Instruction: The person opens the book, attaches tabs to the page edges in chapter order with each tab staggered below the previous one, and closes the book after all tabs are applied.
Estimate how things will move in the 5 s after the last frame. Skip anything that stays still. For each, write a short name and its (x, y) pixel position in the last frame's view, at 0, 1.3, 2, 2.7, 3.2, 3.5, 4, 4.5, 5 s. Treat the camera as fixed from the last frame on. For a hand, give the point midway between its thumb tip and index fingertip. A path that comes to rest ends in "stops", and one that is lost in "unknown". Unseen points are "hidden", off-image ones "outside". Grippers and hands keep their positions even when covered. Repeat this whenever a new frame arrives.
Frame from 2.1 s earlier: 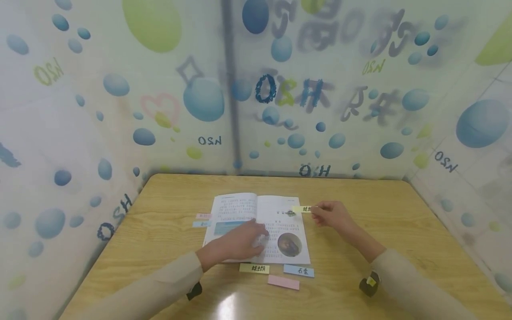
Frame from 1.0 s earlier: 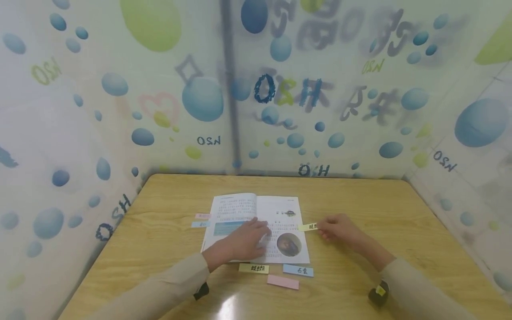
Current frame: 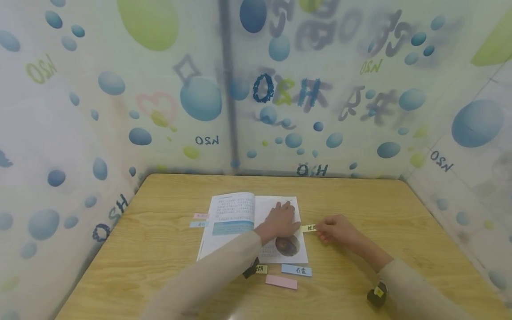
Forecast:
left hand: (292, 216) (287, 232) (257, 237) (234, 247) (238, 237) stops
right hand: (311, 229) (317, 225) (299, 212) (287, 254) (282, 249) stops

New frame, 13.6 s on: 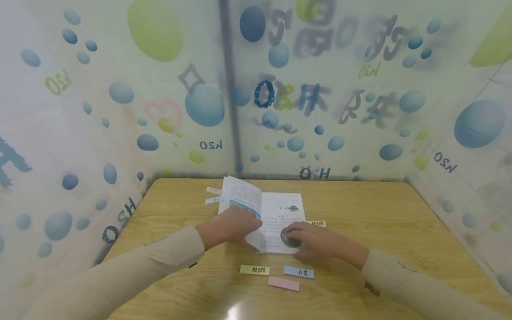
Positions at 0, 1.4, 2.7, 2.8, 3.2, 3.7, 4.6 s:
green-covered paperback book: (262, 220) (262, 219) (265, 219) (265, 219) (267, 218) (280, 220) (284, 222)
left hand: (245, 238) (245, 237) (250, 233) (251, 234) (253, 234) (281, 232) (290, 237)
right hand: (285, 248) (289, 247) (297, 249) (297, 249) (297, 249) (316, 232) (326, 227)

